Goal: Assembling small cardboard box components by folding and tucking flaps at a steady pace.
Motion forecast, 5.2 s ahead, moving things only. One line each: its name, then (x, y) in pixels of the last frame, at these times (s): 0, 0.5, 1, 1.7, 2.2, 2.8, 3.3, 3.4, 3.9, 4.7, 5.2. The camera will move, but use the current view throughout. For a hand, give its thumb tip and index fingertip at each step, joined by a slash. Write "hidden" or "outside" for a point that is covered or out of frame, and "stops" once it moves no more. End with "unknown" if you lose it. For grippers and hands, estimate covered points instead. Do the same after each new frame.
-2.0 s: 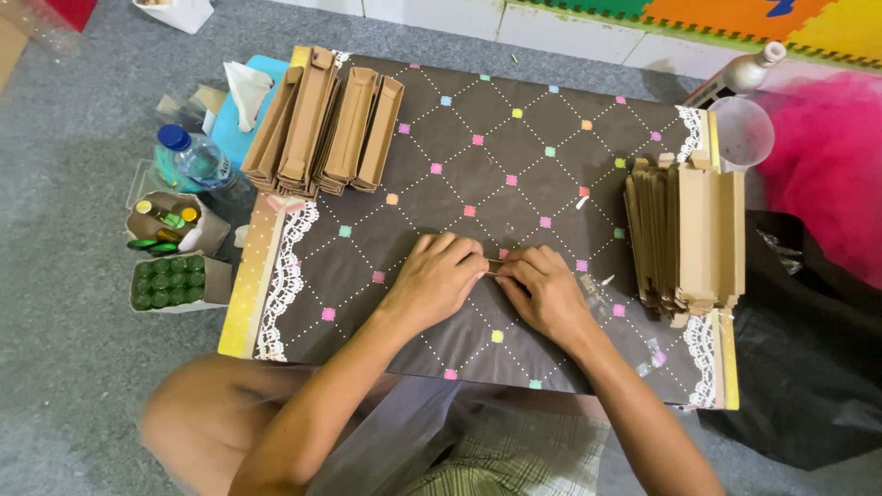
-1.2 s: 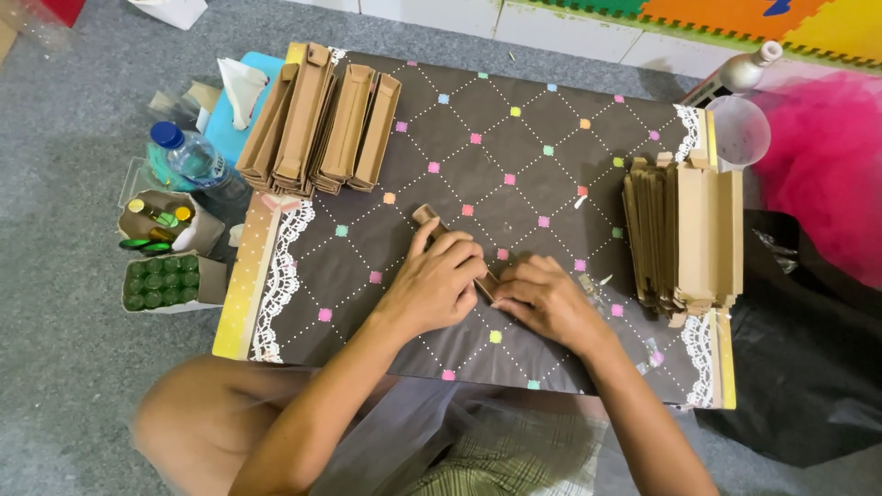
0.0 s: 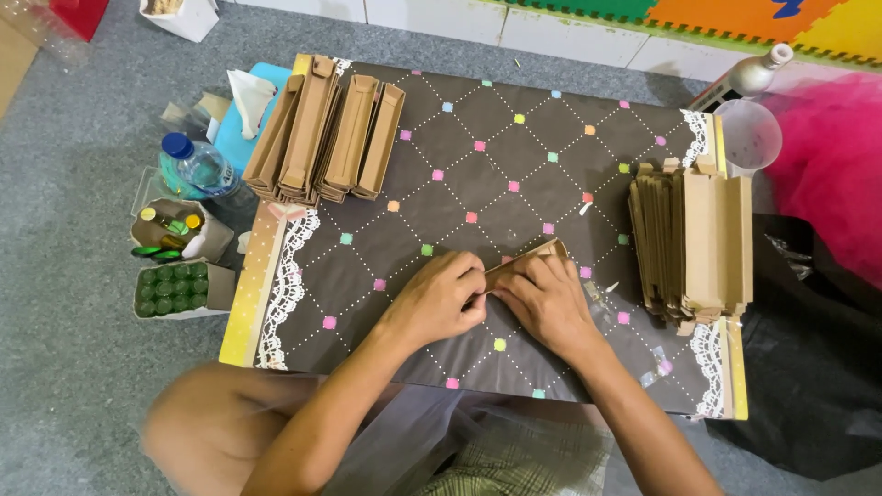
narrow brown cardboard tray: (510, 270) (494, 279) (468, 271) (458, 262) (479, 252) (487, 251) (506, 263) (510, 268) (503, 285) (404, 145) (406, 149)
left hand: (479, 295)/(471, 296) (473, 288)/(474, 283) (474, 281)/(475, 277) (476, 290)/(484, 282) (479, 294)/(483, 290) (490, 316)/(479, 300) (494, 328)/(479, 314) (493, 317)/(474, 308) (463, 315)/(464, 312) (400, 189)/(400, 189) (487, 234)/(486, 223)
right hand: (496, 289)/(497, 282) (497, 291)/(506, 286) (511, 289)/(509, 283) (497, 307)/(500, 298) (492, 311)/(497, 306) (498, 315)/(502, 307) (503, 293)/(504, 286) (502, 294)/(502, 287) (497, 298)/(496, 290) (495, 294)/(503, 280) (667, 257)/(700, 248)

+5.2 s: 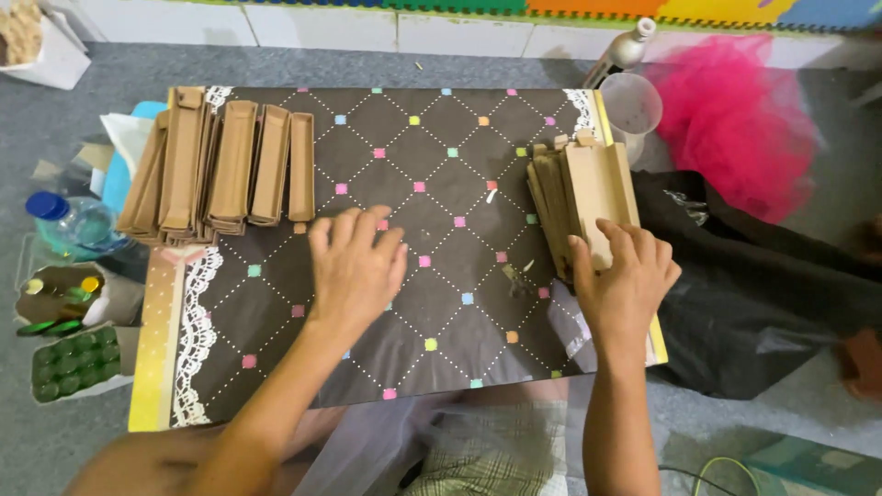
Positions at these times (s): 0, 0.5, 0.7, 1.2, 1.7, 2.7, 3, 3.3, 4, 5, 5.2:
brown cardboard tray blank: (602, 200) (609, 204) (598, 190) (401, 298) (395, 296) (400, 294) (398, 294) (399, 295) (407, 299) (408, 294) (404, 291)
left hand: (401, 244)/(398, 233) (485, 288)/(485, 275) (470, 290)/(477, 274) (402, 322)/(407, 320) (384, 325)/(381, 313) (395, 312)/(400, 303) (402, 308)/(409, 301) (381, 298)/(383, 265) (394, 303)/(398, 289) (412, 316)/(412, 279) (410, 304)/(411, 287)
right hand: (572, 237)/(597, 225) (607, 234)/(609, 245) (613, 242)/(612, 244) (453, 323)/(451, 313) (453, 315)/(456, 311) (449, 301)/(440, 297) (439, 305)/(426, 301) (455, 296)/(449, 256) (450, 291)/(441, 285) (430, 312)/(428, 297) (430, 305)/(428, 299)

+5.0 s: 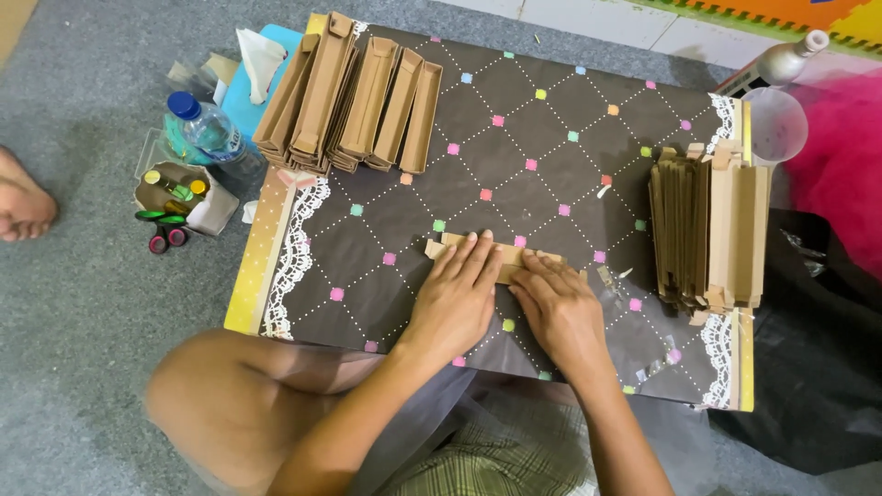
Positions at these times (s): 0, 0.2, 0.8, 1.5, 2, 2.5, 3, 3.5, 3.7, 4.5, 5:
brown cardboard tray blank: (507, 262) (504, 258) (504, 258) (509, 245) (507, 239) (503, 254) (511, 264) (509, 273) (510, 273) (513, 279) (525, 275)
left hand: (490, 285)/(500, 247) (492, 272)/(497, 256) (493, 268)/(494, 266) (492, 252)/(493, 249) (491, 250)/(508, 228) (504, 281)/(508, 226) (508, 250)/(512, 202) (506, 253)/(513, 210) (506, 252)/(507, 199) (506, 259)/(515, 213) (499, 225)/(512, 208)
right hand: (511, 285)/(513, 270) (514, 278)/(512, 271) (521, 266)/(519, 252) (529, 252)/(525, 245) (516, 251)/(517, 242) (521, 230)/(537, 210) (526, 232)/(530, 206) (531, 227)/(531, 205) (531, 224)/(530, 208) (529, 223)/(526, 215) (509, 243)/(522, 214)

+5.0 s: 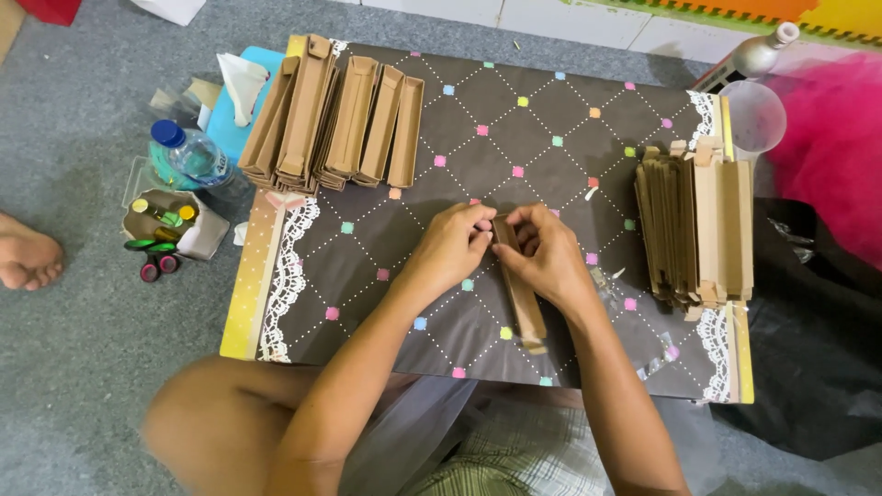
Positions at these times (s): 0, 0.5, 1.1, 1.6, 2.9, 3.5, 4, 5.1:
brown cardboard tray blank: (517, 282) (492, 237) (507, 251) (508, 270) (511, 288) (511, 290) (512, 288) (505, 232)
left hand: (488, 235)/(499, 218) (475, 245)/(486, 218) (493, 282)/(509, 233) (501, 253)/(508, 213) (506, 270)/(512, 228) (505, 272)/(511, 228) (494, 250)/(512, 223) (486, 245)/(490, 240)
right hand: (499, 252)/(508, 223) (510, 255)/(509, 242) (531, 229)/(546, 214) (523, 235)/(526, 219) (521, 241)/(521, 234) (522, 239)/(522, 233) (517, 234)/(519, 217) (513, 248)/(511, 239)

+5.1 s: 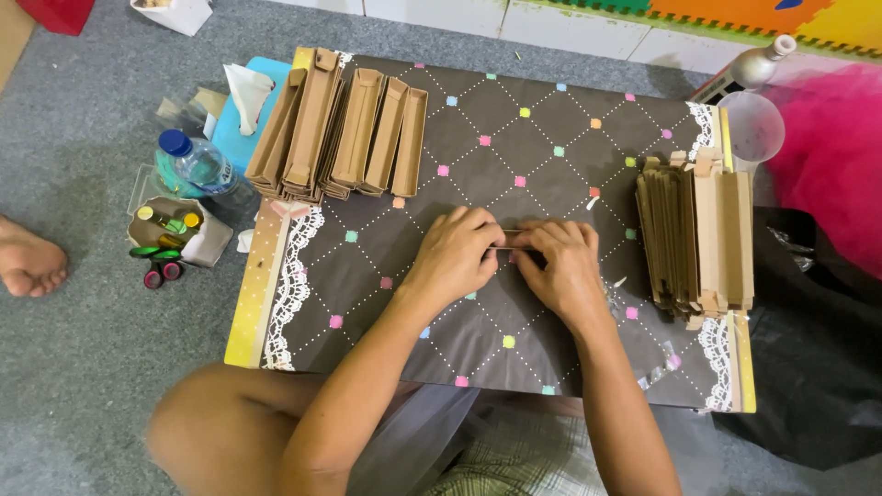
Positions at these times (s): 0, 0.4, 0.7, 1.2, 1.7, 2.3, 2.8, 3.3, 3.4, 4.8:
brown cardboard tray blank: (507, 240) (513, 235) (494, 224) (506, 215) (506, 231) (506, 232) (511, 245) (510, 241) (511, 241) (489, 212)
left hand: (489, 253)/(493, 247) (486, 254)/(493, 246) (485, 240)/(494, 230) (494, 249)/(501, 230) (474, 248)/(490, 237) (460, 235)/(477, 219) (497, 254)/(500, 253) (490, 249)/(489, 248) (491, 252)/(491, 247) (491, 242)/(489, 236)
right hand: (515, 256)/(514, 247) (541, 250)/(536, 231) (514, 266)/(520, 252) (498, 282)/(506, 251) (531, 253)/(534, 239) (544, 260)/(540, 250) (516, 261)/(520, 255) (526, 260)/(529, 252) (523, 259)/(526, 253) (494, 285)/(504, 266)

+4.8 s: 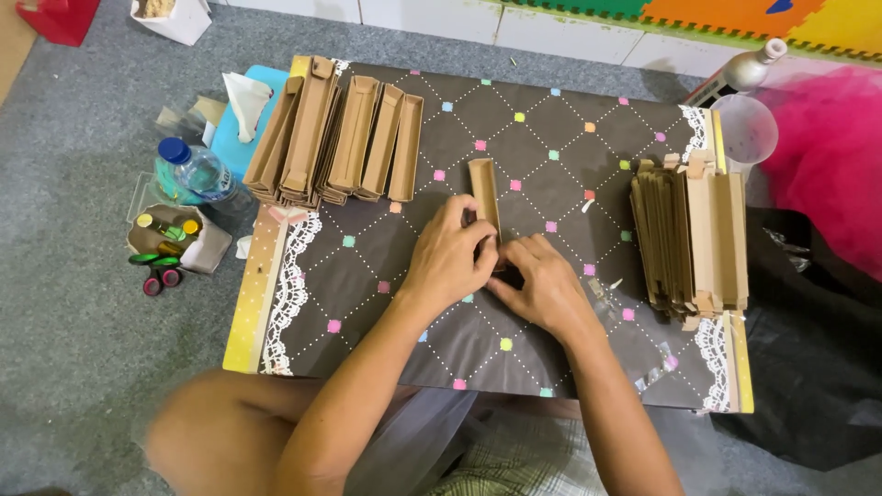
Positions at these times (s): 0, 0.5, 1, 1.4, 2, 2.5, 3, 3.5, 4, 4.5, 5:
brown cardboard tray blank: (487, 214) (507, 223) (491, 229) (492, 234) (467, 224) (418, 137) (411, 138) stops
flat brown cardboard blank: (717, 240) (717, 240) (717, 240) (717, 240) (717, 240) (717, 240) (717, 240) (717, 240) (722, 226) (772, 225) (535, 251)
left hand: (489, 243)/(487, 238) (495, 257)/(491, 243) (458, 241)/(459, 237) (453, 239)/(458, 236) (434, 253)/(440, 245) (423, 165)/(419, 175) (427, 173)/(419, 180) (528, 220)/(517, 207) (641, 272)/(700, 231) (630, 272)/(680, 233) (509, 264)/(526, 244)
right hand: (493, 286)/(502, 267) (519, 256)/(519, 239) (526, 250)/(526, 242) (525, 259)/(532, 249) (526, 249)/(538, 221) (523, 248)/(532, 233) (525, 248)/(531, 238) (654, 244)/(670, 234) (693, 271)/(705, 271) (762, 276)/(772, 268) (559, 289)/(559, 283)

